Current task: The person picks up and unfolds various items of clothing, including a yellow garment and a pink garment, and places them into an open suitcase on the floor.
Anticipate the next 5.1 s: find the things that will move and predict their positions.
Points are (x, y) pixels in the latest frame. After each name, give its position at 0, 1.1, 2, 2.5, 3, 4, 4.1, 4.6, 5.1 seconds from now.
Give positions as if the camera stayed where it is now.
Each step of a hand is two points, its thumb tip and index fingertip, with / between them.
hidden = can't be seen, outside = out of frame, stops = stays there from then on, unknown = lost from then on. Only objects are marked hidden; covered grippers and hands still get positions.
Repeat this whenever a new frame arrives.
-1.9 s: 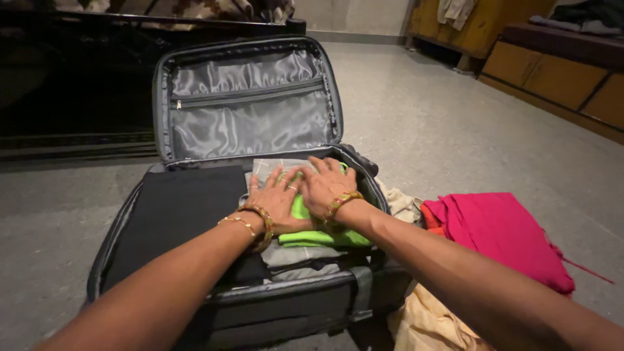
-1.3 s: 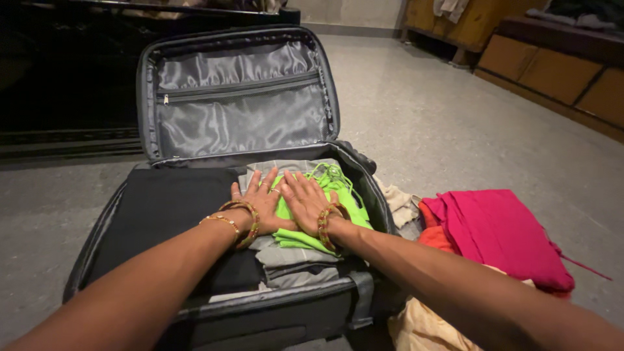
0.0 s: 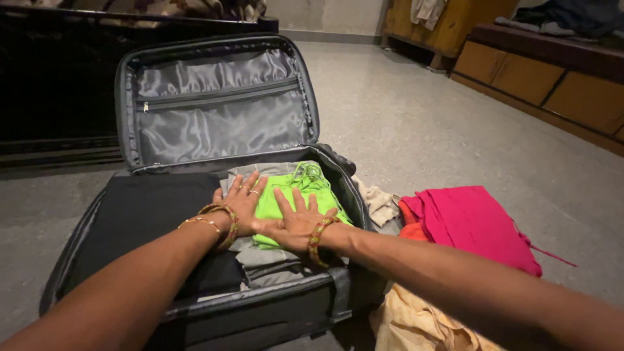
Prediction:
pale yellow shirt: (424, 324) (424, 324) (424, 324) (458, 328) (452, 252) (437, 175) (436, 177) (452, 182) (435, 183)
left hand: (275, 228)/(264, 178) (335, 172)/(347, 147) (411, 229)/(402, 218) (415, 224)/(401, 220) (407, 220)/(400, 209) (401, 202)/(392, 197) (392, 196)/(384, 191) (412, 177)/(383, 156) (411, 190)/(408, 195)
right hand: (259, 232)/(273, 207) (341, 219)/(338, 205) (399, 260)/(399, 249) (397, 312)/(388, 298) (450, 184)/(446, 183) (461, 91)/(453, 91) (469, 86)/(455, 90) (476, 65)/(474, 73) (436, 77)/(431, 83)

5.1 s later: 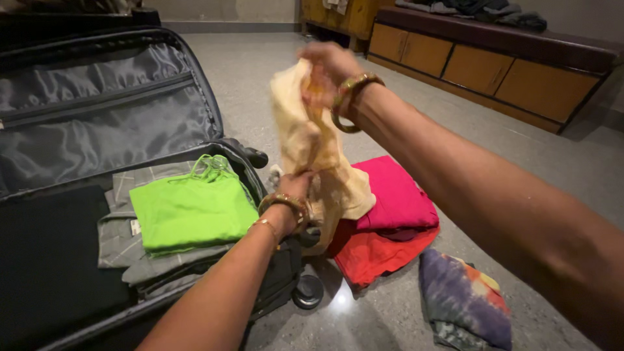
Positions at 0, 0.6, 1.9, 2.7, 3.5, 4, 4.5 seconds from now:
pale yellow shirt: (317, 161) (294, 180) (321, 168) (355, 166) (313, 163) (291, 102) (318, 68)
left hand: (315, 169)/(316, 174) (271, 160)/(290, 154) (298, 104)/(299, 99) (319, 147)/(360, 129) (290, 46)/(290, 39) outside outside
right hand: (303, 53)/(304, 60) (315, 218)/(318, 214) (348, 133)/(342, 126) (375, 94)/(387, 95) (298, 98)/(297, 100) (300, 126)/(324, 95) (364, 26)/(359, 21)

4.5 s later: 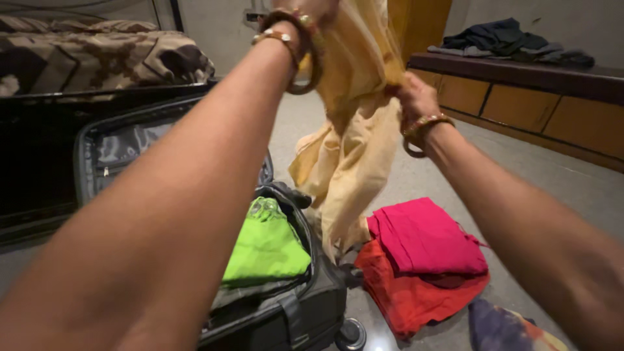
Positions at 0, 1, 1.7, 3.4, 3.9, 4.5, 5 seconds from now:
pale yellow shirt: (349, 127) (355, 162) (374, 174) (416, 185) (293, 100) (302, 150) (303, 145)
left hand: (332, 6)/outside (367, 22)/(363, 14) (416, 55)/(391, 18) (390, 187)/(375, 176) (239, 58)/(230, 47) (268, 190)/(260, 168) (231, 166)/(230, 157)
right hand: (389, 91)/(384, 86) (381, 156)/(372, 148) (445, 6)/outside unknown

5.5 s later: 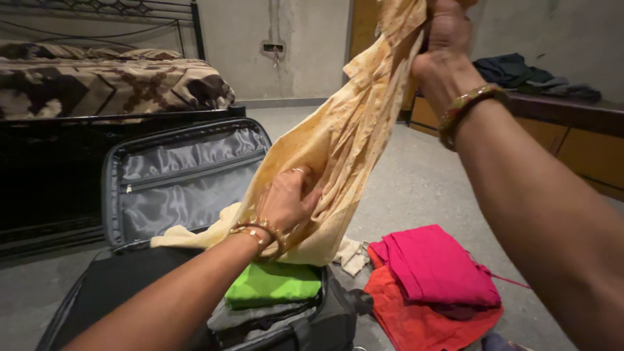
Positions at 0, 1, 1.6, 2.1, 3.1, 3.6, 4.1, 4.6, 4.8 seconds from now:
pale yellow shirt: (330, 156) (327, 159) (330, 157) (337, 143) (340, 133) (329, 116) (290, 93) (317, 145) (313, 147)
left hand: (318, 193)/(311, 178) (319, 215)/(312, 206) (337, 178)/(331, 182) (334, 184)/(329, 168) (319, 173)/(312, 175) (302, 175)/(292, 172) (227, 103)/(223, 99) (246, 186)/(243, 179) (218, 170)/(218, 164)
right hand: outside outside outside/(390, 2) outside/(404, 0) outside outside outside outside outside

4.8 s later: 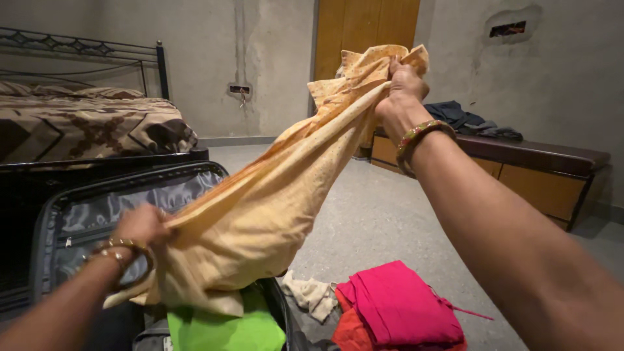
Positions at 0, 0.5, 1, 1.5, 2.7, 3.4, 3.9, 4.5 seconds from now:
pale yellow shirt: (273, 200) (249, 201) (250, 232) (268, 244) (294, 242) (299, 243) (303, 243) (314, 245)
left hand: (169, 227)/(169, 220) (88, 218)/(87, 204) (104, 268)/(98, 268) outside (296, 318)/(274, 279) (293, 276)/(281, 269) (272, 225)/(271, 250) (315, 228)/(302, 211)
right hand: (396, 56)/(391, 57) (397, 80)/(387, 78) (387, 100)/(384, 101) (395, 104)/(391, 105) (394, 112)/(381, 106) (396, 116)/(388, 113) (399, 115)/(391, 113) (387, 112)/(380, 110)

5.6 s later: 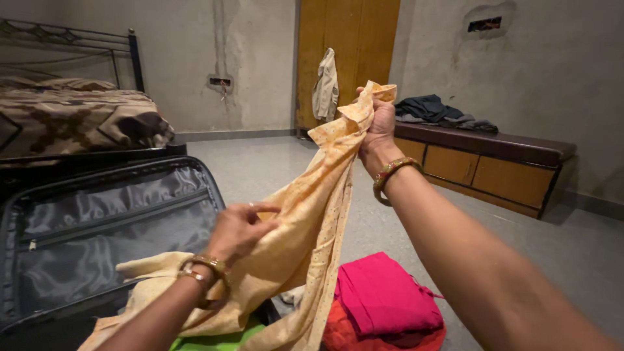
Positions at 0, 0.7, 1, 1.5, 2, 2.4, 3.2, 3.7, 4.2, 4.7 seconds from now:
pale yellow shirt: (288, 234) (280, 219) (281, 229) (255, 221) (237, 204) (204, 163) (219, 213) (198, 217) (190, 202) (191, 253)
left hand: (276, 222)/(275, 209) (252, 187)/(245, 187) (257, 198)/(251, 207) (190, 236)/(198, 240) (109, 199)/(113, 206) (89, 231)/(93, 221) (17, 233)/(29, 214) outside/(2, 224) outside outside
right hand: (366, 91)/(359, 90) (368, 97)/(355, 93) (377, 100)/(366, 96) (367, 78)/(352, 71) (384, 74)/(380, 68) (382, 72)/(372, 64) (354, 109)/(355, 107) (340, 111)/(338, 106) (358, 128)/(346, 123) (331, 157)/(319, 158)

